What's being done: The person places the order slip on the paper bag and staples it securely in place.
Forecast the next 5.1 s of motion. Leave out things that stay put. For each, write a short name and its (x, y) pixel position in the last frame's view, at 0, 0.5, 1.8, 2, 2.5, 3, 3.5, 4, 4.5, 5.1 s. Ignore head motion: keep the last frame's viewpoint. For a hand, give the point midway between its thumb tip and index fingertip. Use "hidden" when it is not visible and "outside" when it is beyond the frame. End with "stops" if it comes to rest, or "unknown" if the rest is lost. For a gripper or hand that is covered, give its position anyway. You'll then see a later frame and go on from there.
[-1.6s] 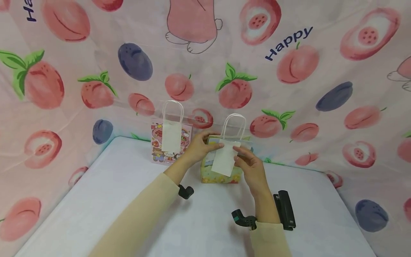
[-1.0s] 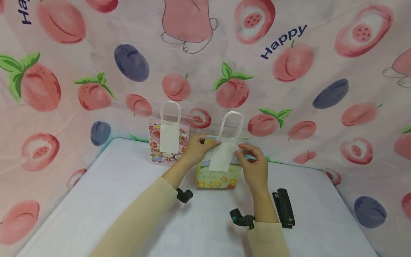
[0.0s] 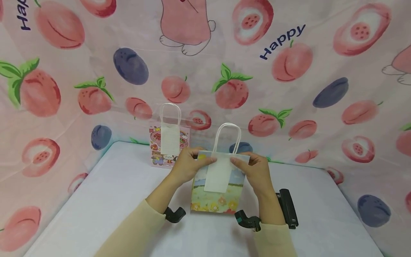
black stapler: (288, 208) (288, 208) (288, 208) (288, 208) (288, 208) (286, 207) (284, 206) (280, 201) (281, 189) (278, 180)
left hand: (217, 158) (214, 161) (220, 166) stops
right hand: (233, 158) (230, 160) (257, 169) (268, 173) (288, 192) (287, 200) (284, 200) (281, 193) (279, 182) (272, 178)

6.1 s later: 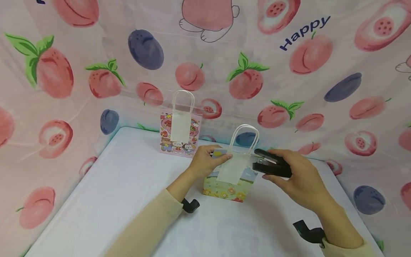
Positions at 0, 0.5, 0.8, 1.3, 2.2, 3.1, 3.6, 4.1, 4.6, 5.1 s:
black stapler: (272, 163) (258, 159) (253, 160) (248, 161) (239, 160) (238, 159) stops
left hand: (232, 156) (231, 157) (231, 157) (232, 157) (232, 157) (230, 156) (236, 157) (239, 160) stops
right hand: (267, 165) (254, 161) (249, 160) (247, 160) (242, 160) stops

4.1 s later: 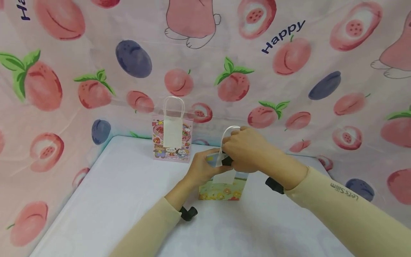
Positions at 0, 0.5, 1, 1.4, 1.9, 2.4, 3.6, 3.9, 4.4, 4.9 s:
black stapler: (227, 160) (227, 161) (227, 162) (227, 162) (227, 161) (226, 161) (240, 156) (247, 153) (261, 150) (276, 158)
left hand: (231, 160) (230, 160) (230, 161) (230, 161) (229, 161) (229, 160) (227, 158) (227, 159) (226, 159) (223, 158)
right hand: (233, 159) (233, 160) (233, 159) (233, 160) (233, 160) (233, 161) (240, 155) (243, 154) (255, 151) (276, 152)

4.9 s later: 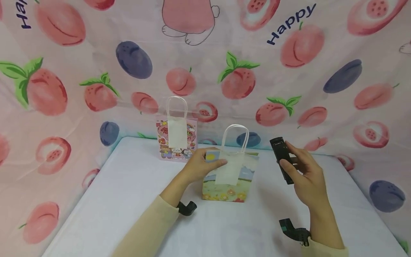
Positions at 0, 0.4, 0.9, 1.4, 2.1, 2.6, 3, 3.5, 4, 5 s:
black stapler: (283, 160) (283, 166) (284, 174) (289, 183) (292, 190) stops
left hand: (228, 159) (228, 159) (226, 159) (226, 160) (226, 160) (226, 160) (225, 160) (221, 160) (210, 170) (209, 176)
right hand: (285, 153) (287, 154) (279, 165) (288, 174) (295, 180) (293, 181) (291, 175) (277, 165) (249, 180) (243, 180)

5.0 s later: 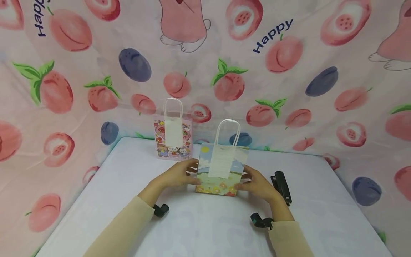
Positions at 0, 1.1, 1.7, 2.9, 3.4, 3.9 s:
green meadow-print paper bag: (222, 170) (221, 161) (222, 157) (220, 149) stops
white paper order slip: (222, 161) (221, 152) (223, 149) (220, 141) stops
left hand: (203, 172) (202, 162) (204, 156) (205, 147) stops
right hand: (234, 176) (236, 166) (236, 163) (233, 153) stops

